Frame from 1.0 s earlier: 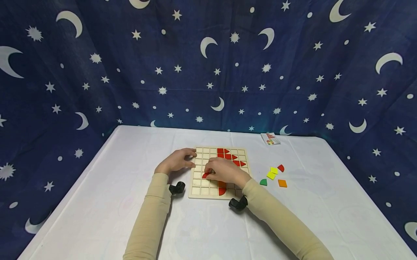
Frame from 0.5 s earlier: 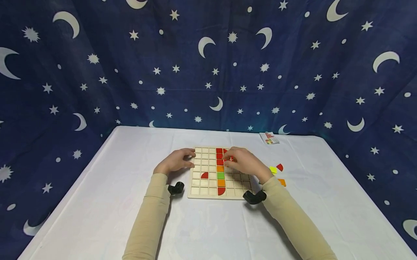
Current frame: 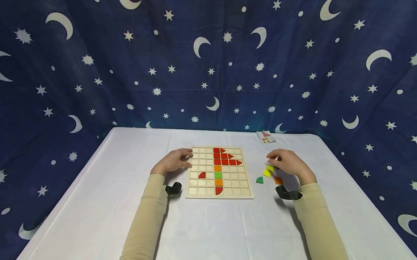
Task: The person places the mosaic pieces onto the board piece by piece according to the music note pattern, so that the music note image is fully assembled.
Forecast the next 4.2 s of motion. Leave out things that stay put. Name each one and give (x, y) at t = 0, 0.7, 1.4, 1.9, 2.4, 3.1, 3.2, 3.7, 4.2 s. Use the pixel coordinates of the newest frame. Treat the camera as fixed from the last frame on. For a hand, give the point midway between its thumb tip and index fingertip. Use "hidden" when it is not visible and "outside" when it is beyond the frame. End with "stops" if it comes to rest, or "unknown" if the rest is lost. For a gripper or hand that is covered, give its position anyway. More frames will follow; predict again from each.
red quarter-circle mosaic piece: (277, 166) (278, 165) (276, 164) (274, 161) (230, 168) (210, 174) stops
right hand: (269, 160) (278, 168) (277, 167) (273, 164) (230, 170) (211, 177) stops

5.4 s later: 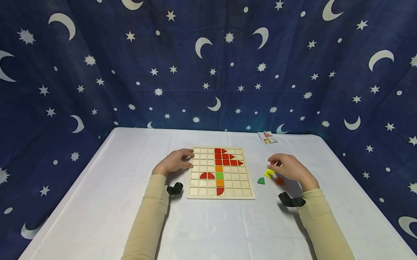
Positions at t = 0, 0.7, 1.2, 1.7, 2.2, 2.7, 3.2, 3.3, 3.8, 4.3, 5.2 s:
yellow square mosaic piece: (271, 170) (270, 171) (269, 171) (268, 171) (262, 165) (229, 173) (211, 183) stops
right hand: (270, 166) (271, 172) (271, 173) (271, 173) (264, 168) (231, 176) (212, 185) (213, 185) (224, 179) (271, 168) (278, 177)

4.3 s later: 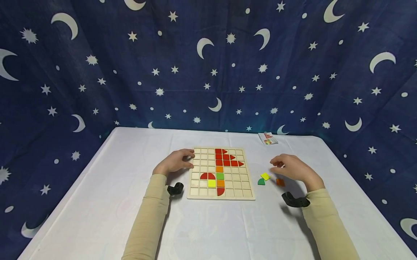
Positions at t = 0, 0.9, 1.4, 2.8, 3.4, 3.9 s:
orange square mosaic piece: (280, 182) (277, 176) (275, 170) (213, 181) (203, 185) (203, 184)
right hand: (272, 169) (279, 178) (275, 171) (213, 183) (204, 186) (204, 186)

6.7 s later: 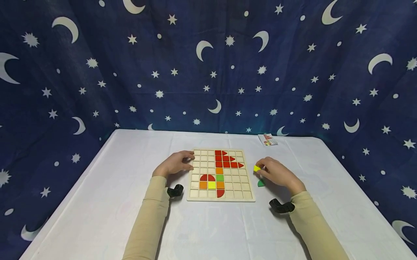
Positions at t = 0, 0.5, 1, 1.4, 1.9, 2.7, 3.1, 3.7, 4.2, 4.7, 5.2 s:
yellow square mosaic piece: (257, 168) (230, 176) (212, 191) stops
green quarter-circle mosaic piece: (261, 183) (261, 183) (261, 183) (261, 183) (261, 183) (260, 183) (257, 180) (257, 177) (256, 177) (245, 175) (213, 185)
right hand: (259, 171) (231, 179) (214, 193) (214, 194) (222, 189) (261, 185) (260, 183) (258, 180) (258, 180) (247, 178) (215, 188)

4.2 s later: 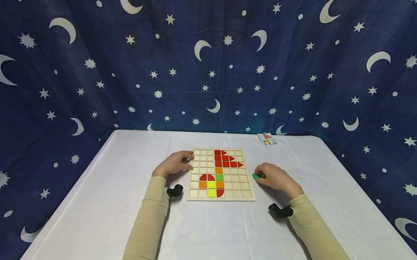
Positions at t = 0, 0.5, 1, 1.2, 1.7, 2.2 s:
green quarter-circle mosaic piece: (255, 176) (244, 174) (212, 185) (207, 191) (202, 191) (203, 191)
right hand: (257, 179) (247, 177) (214, 188) (209, 193) (204, 195) (204, 194)

